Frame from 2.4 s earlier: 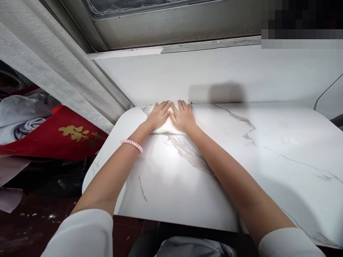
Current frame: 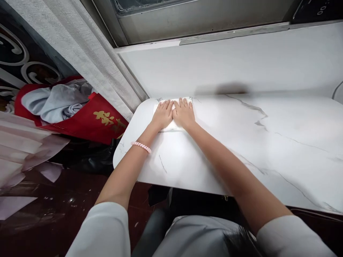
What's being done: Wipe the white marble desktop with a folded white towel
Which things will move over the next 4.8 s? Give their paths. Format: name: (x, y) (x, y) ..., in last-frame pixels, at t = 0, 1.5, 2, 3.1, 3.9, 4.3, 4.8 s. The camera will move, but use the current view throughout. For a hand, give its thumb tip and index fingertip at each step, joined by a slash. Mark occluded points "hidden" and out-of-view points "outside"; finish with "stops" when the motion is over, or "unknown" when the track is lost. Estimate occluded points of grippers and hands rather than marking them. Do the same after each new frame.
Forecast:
folded white towel: (174, 115) (213, 111) (232, 146) (254, 118) (259, 109) (280, 132) outside
left hand: (173, 111)/(173, 103) (214, 105)/(213, 98) (235, 139)/(232, 126) (261, 110)/(257, 102) (266, 100)/(260, 93) (292, 124)/(282, 111) outside
right hand: (175, 110)/(175, 103) (220, 105)/(215, 98) (238, 140)/(234, 126) (263, 110)/(257, 102) (269, 100)/(262, 92) (294, 125)/(284, 113) outside

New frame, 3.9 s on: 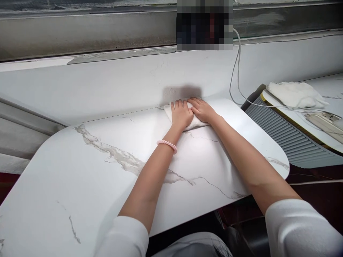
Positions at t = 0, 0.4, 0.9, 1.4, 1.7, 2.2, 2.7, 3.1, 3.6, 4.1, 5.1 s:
folded white towel: (188, 116) (205, 134) (247, 166) (250, 164) (237, 136) (212, 111) (214, 125) (206, 168) (202, 172) (196, 149) (173, 151)
left hand: (189, 108)/(185, 102) (208, 127)/(201, 116) (256, 161)/(243, 142) (261, 159)/(248, 140) (244, 129)/(234, 117) (216, 103)/(211, 98) (218, 117)/(212, 108) (215, 162)/(209, 143) (210, 166)/(204, 147) (202, 143)/(197, 129) (176, 144)/(174, 130)
right hand: (192, 108)/(187, 101) (210, 127)/(204, 117) (255, 159)/(245, 143) (263, 156)/(250, 142) (246, 129)/(235, 120) (219, 103)/(214, 94) (218, 115)/(213, 109) (214, 160)/(210, 143) (211, 163)/(205, 147) (203, 140)/(199, 130) (176, 142)/(176, 129)

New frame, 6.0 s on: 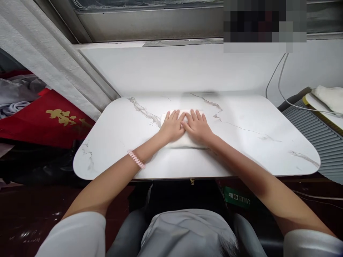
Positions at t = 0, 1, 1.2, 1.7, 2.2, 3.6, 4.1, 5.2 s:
folded white towel: (183, 131) (177, 107) (178, 109) (169, 140) (160, 153) (129, 106) (121, 123) (140, 133)
left hand: (184, 124)/(184, 114) (179, 100)/(178, 94) (178, 103)/(178, 96) (169, 135)/(169, 123) (158, 147)/(159, 133) (128, 101)/(132, 95) (118, 117)/(124, 109) (138, 127)/(141, 118)
right hand: (183, 122)/(185, 114) (181, 98)/(179, 94) (180, 101)/(179, 96) (171, 133)/(171, 122) (158, 146)/(159, 132) (126, 98)/(132, 95) (116, 116)/(123, 108) (137, 126)/(140, 117)

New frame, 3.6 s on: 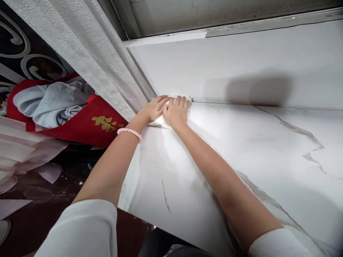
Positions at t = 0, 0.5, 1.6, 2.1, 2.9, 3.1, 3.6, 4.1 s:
folded white towel: (167, 113) (158, 134) (178, 153) (198, 117) (206, 152) (212, 183) (241, 201) (246, 127)
left hand: (167, 107)/(172, 99) (155, 128)/(162, 118) (178, 148)/(181, 133) (200, 111)/(200, 104) (209, 148)/(209, 132) (216, 178)/(213, 155) (254, 194)/(244, 165) (255, 119)/(251, 109)
right hand: (166, 104)/(172, 99) (154, 128)/(162, 117) (178, 148)/(181, 133) (202, 109)/(200, 102) (209, 149)/(209, 132) (211, 184)/(213, 155) (245, 198)/(245, 166) (258, 114)/(247, 111)

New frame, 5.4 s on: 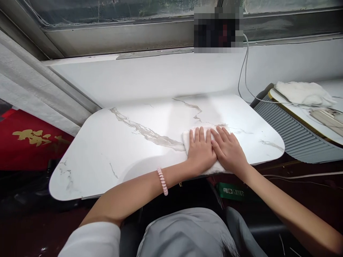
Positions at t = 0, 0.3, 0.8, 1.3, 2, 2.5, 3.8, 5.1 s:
folded white towel: (208, 150) (226, 155) (211, 120) (216, 104) (240, 121) (241, 147) (193, 108) (165, 160)
left hand: (214, 143)/(209, 130) (234, 148)/(227, 133) (216, 112)/(213, 105) (221, 96)/(217, 93) (248, 115)/(243, 107) (249, 143)/(247, 129) (194, 100)/(194, 95) (168, 154)/(170, 140)
right hand: (213, 141)/(210, 130) (231, 144)/(226, 132) (215, 110)/(212, 106) (222, 93)/(217, 91) (250, 112)/(248, 106) (251, 140)/(250, 130) (196, 97)/(195, 95) (165, 152)/(171, 137)

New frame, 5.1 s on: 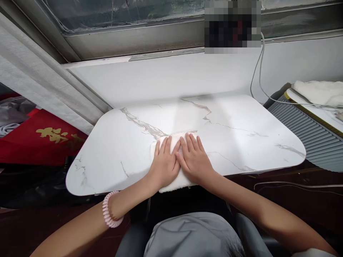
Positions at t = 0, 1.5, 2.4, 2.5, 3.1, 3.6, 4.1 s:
folded white towel: (175, 161) (150, 114) (126, 170) (120, 174) (108, 147) (122, 119) (135, 116)
left hand: (177, 155)/(180, 141) (149, 109)/(152, 103) (126, 166)/(133, 148) (118, 171)/(126, 152) (105, 141)/(111, 129) (123, 114)/(125, 107) (134, 110)/(135, 104)
right hand: (175, 153)/(180, 138) (148, 107)/(153, 102) (117, 167)/(131, 147) (108, 174)/(124, 151) (99, 139)/(111, 129) (118, 112)/(124, 106) (130, 108)/(135, 104)

